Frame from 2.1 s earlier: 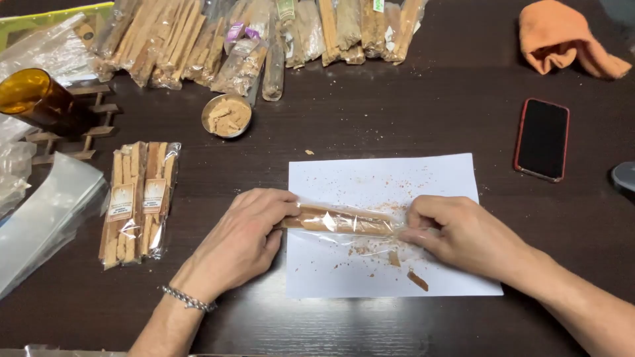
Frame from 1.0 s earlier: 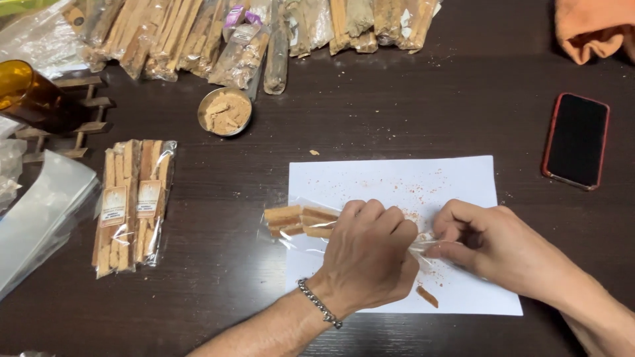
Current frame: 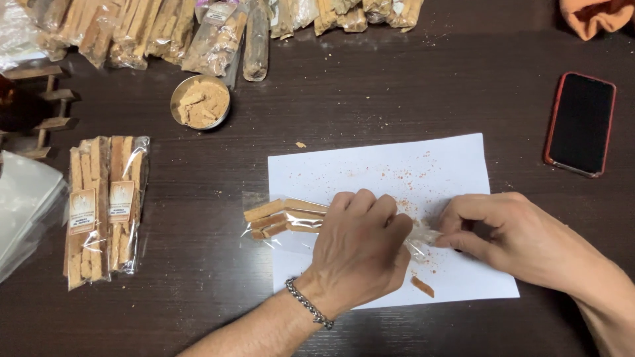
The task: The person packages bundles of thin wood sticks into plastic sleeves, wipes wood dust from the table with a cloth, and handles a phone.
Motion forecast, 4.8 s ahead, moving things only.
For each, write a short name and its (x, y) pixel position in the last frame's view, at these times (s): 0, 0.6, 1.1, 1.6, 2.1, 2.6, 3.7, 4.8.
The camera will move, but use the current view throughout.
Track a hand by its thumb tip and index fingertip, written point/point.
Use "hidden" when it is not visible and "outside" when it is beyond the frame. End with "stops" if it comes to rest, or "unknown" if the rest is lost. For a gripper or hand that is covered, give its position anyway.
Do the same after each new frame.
long crumpled plastic wrapper: (427, 235) (438, 248) (435, 243) (448, 250) (548, 209) (570, 210) (562, 222) (510, 222)
left hand: (398, 246)/(387, 243) (399, 257)/(391, 248) (396, 246)/(386, 237) (399, 257)/(388, 252) (400, 249)/(383, 247) (407, 252)/(388, 253) (399, 242)/(385, 246) (382, 252)/(397, 205)
right hand: (437, 242)/(450, 247) (457, 255)/(462, 264) (441, 253)/(464, 260) (460, 255)/(492, 261) (434, 254)/(448, 256) (448, 249)/(449, 247) (437, 247)/(415, 241) (493, 240)/(474, 205)

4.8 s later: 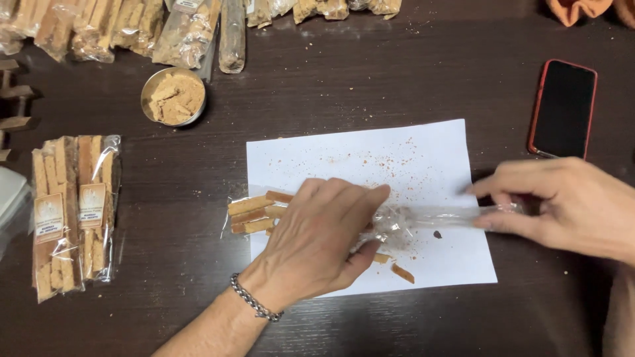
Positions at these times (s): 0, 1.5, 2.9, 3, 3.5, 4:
bundle of wood sticks in clear plastic sleeve: (283, 212) (270, 223) (256, 247) (255, 250) (255, 248) (291, 234)
long crumpled plastic wrapper: (496, 211) (534, 212) stops
left hand: (369, 246)/(384, 198) (259, 243)/(261, 222) (240, 267)/(227, 247) (254, 264)/(245, 232) (243, 276)/(232, 240) (264, 267)/(262, 245)
right hand: (480, 229)/(461, 195) (287, 246)/(285, 232) (261, 269)/(239, 238) (254, 267)/(236, 237) (252, 280)/(250, 226) (357, 234)/(352, 216)

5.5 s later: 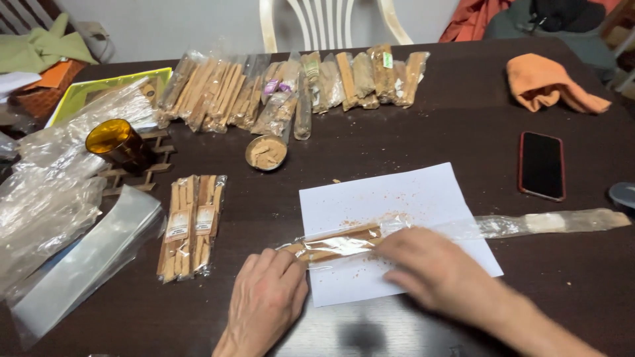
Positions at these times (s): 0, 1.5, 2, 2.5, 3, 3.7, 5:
bundle of wood sticks in clear plastic sleeve: (335, 245) (319, 249) (318, 246) (319, 247) (311, 249) (303, 248) (310, 245)
left hand: (304, 270)/(299, 271) (295, 291)/(289, 285) (295, 277)/(295, 286) (291, 274)/(293, 267) (289, 282)/(290, 280) (261, 277)/(257, 282) (262, 264)/(256, 278)
right hand: (384, 277)/(374, 253) (332, 272)/(336, 277) (330, 266)/(337, 274) (368, 266)/(367, 256) (345, 276)/(342, 270) (334, 251)/(337, 255) (363, 228)/(371, 235)

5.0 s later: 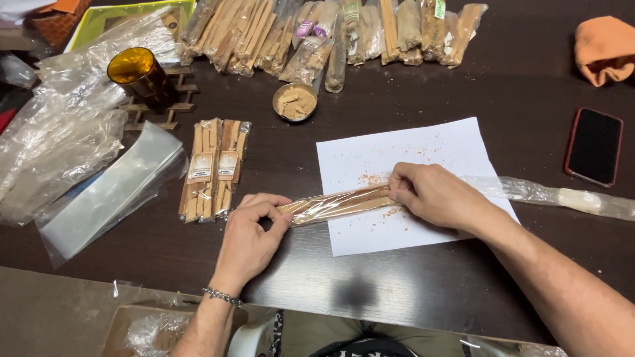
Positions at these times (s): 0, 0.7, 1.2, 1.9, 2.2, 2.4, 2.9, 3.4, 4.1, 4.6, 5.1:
small piece of clear tape: (116, 289) (116, 289) (116, 289) (116, 289) (116, 289) (123, 292) (100, 292) (299, 230) (294, 220) hidden hidden
left hand: (288, 217)/(280, 230) (284, 215)/(282, 230) (256, 220)/(258, 224) (143, 329)/(160, 328) (121, 323)/(141, 315) (126, 307)/(150, 301) (117, 296)/(127, 311) (293, 226)/(285, 241) (295, 212)/(283, 222) (284, 216)/(260, 206) (302, 241)/(318, 209)
right hand: (394, 193)/(401, 201) (326, 276)/(299, 217) (326, 269)/(300, 217) (331, 267)/(299, 223) (331, 266)/(299, 223) (331, 265)/(299, 222) (329, 264)/(299, 223) (327, 264)/(306, 224) (328, 258)/(306, 223) stops

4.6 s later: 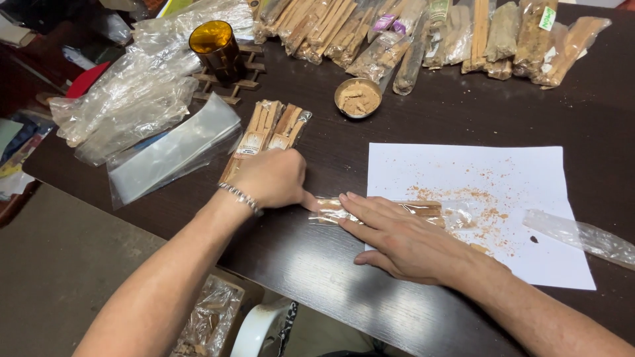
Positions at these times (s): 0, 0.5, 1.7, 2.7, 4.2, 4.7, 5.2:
bundle of wood sticks in clear plastic sleeve: (377, 210) (383, 209) (383, 206) (381, 215) (403, 214) (392, 198) (425, 175)
left hand: (317, 209)/(297, 193) (330, 239)/(353, 211) (331, 232)/(341, 202) (323, 232)/(335, 215) (394, 225)/(388, 223) (399, 215)/(413, 189) (445, 163)/(458, 141)
right hand: (354, 262)/(339, 222) (355, 259)/(338, 218) (354, 260)/(339, 214) (357, 262)/(346, 218) (451, 215)/(453, 215) (459, 151)/(447, 125) (445, 79)/outside

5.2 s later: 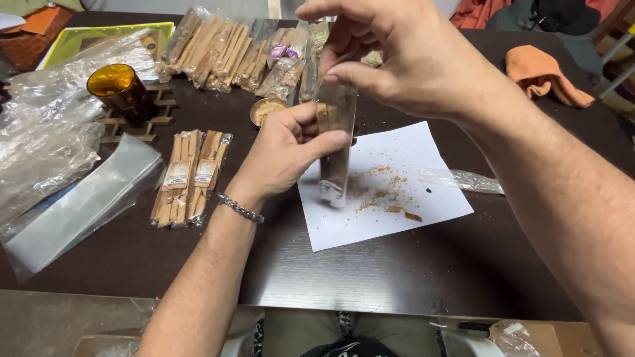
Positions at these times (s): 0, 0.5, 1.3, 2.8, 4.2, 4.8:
bundle of wood sticks in clear plastic sleeve: (334, 149) (326, 169) (341, 216) (308, 254) (314, 258) (314, 259)
left hand: (346, 139)/(352, 122) (337, 165)/(342, 159) (360, 195)/(364, 191) (276, 203)/(276, 212) (282, 242)/(292, 226) (290, 262)/(299, 225)
right hand: (327, 76)/(302, 17) (396, 16)/(392, 4) (353, 153)/(328, 150) (294, 223)/(299, 220) (294, 252)/(276, 196) (296, 234)/(279, 205)

